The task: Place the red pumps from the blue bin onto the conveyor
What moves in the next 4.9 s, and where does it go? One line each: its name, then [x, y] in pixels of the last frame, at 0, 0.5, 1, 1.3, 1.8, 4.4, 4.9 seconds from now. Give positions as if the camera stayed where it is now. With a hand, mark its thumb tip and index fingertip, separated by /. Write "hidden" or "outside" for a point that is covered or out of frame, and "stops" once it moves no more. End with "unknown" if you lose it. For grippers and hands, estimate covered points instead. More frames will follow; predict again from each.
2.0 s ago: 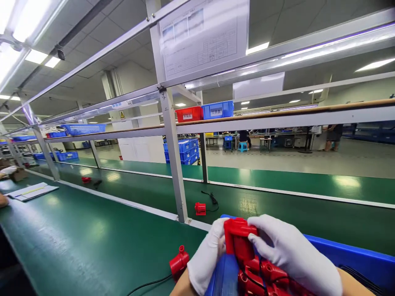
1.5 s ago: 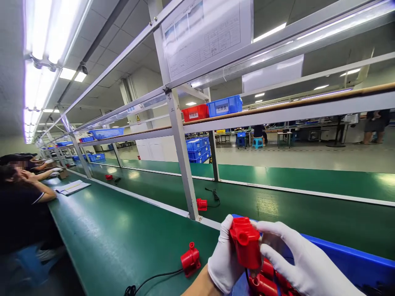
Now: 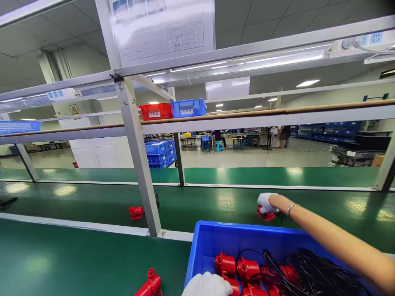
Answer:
red pump with black cord: [267, 213] [257, 218] [240, 226] [219, 237] stops
red pump with black cord: [225, 264] [225, 264] [220, 247] [214, 265] [200, 291] [316, 228] [316, 228]
right hand: [259, 208]/[263, 206] [231, 229]/[237, 230] [222, 236]/[224, 238] [221, 247]/[222, 251] [231, 257]/[227, 268] unknown

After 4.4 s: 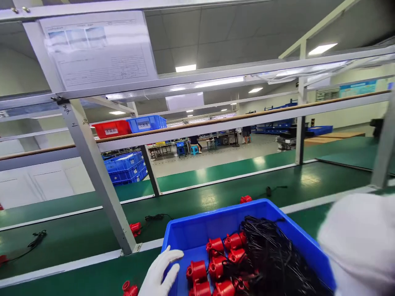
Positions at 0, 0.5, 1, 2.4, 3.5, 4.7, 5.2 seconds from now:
red pump with black cord: [197, 271] [197, 271] [197, 271] [176, 250] [189, 182] [264, 197] [264, 197]
left hand: [178, 265]/[179, 256] [177, 266]/[182, 256] [175, 272]/[181, 266] [151, 231]/[184, 228] [190, 271]/[188, 243] unknown

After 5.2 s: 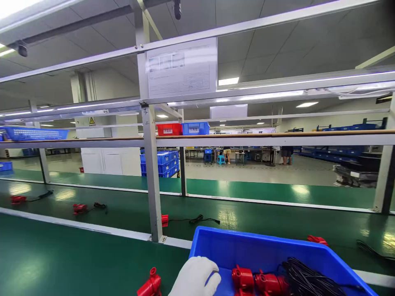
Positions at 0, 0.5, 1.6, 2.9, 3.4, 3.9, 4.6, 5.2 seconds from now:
red pump with black cord: hidden hidden [218, 216] [225, 232] [223, 229] [198, 235] [213, 212] [326, 170]
left hand: [217, 277]/[218, 273] [208, 257]/[214, 251] [207, 215]/[223, 216] [227, 236]/[204, 215] [224, 227]/[223, 236] [224, 227]/[223, 230] [224, 230]/[212, 214] [228, 241]/[220, 226]

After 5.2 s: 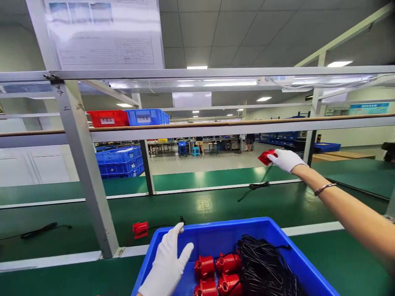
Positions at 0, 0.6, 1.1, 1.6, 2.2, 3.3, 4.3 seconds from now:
red pump with black cord: [267, 157] [241, 209] [203, 226] stops
red pump with black cord: hidden hidden hidden outside [195, 262] [191, 269] [216, 235]
left hand: [185, 243]/[180, 227] [189, 250]/[185, 232] [193, 259]/[191, 240] [188, 244]/[185, 230] [197, 224]/[218, 238] [216, 286]/[207, 245] outside
right hand: [266, 156]/[271, 159] [241, 208]/[245, 208] [218, 213]/[221, 211] outside [209, 235]/[213, 238] unknown

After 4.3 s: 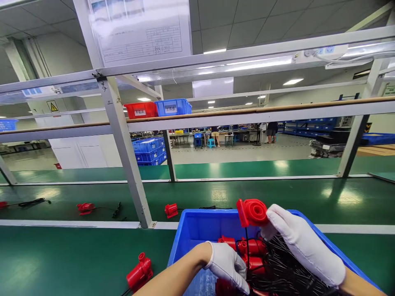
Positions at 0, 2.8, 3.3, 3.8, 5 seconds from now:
red pump with black cord: [253, 213] [214, 216] stops
red pump with black cord: hidden hidden outside [235, 212] [243, 220]
left hand: outside/[237, 289] [210, 197]/[213, 193] [213, 199]/[217, 198] [218, 198]/[238, 208] [235, 214]/[242, 217]
right hand: [264, 211]/[269, 229] outside/[203, 281] outside [255, 220]/[269, 237] [249, 215]/[249, 258]

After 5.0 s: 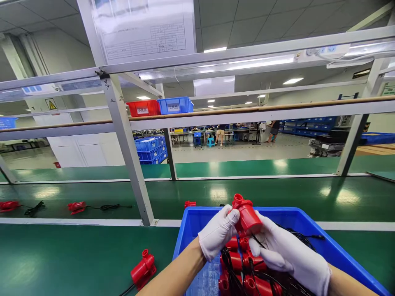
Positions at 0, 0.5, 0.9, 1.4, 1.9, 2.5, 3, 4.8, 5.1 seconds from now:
red pump with black cord: [246, 216] [252, 237] [248, 222] [257, 234] [276, 145] [194, 202] stops
red pump with black cord: [232, 243] [232, 243] [232, 243] [232, 243] [232, 243] [232, 243] [226, 246] [249, 239] [286, 168]
left hand: [239, 210]/[245, 213] [248, 255]/[251, 212] [258, 241]/[238, 214] [244, 222]/[235, 206] [239, 269]/[240, 259] [238, 216]/[235, 208] [222, 200]/[225, 202] [263, 270]/[242, 224] [240, 220]/[214, 187]
right hand: [253, 212]/[253, 252] [257, 234]/[250, 252] [270, 220]/[266, 234] [274, 250]/[260, 242] [286, 154]/[296, 159] [245, 197]/[249, 196] [219, 245]/[222, 238] [261, 265]/[253, 262] unknown

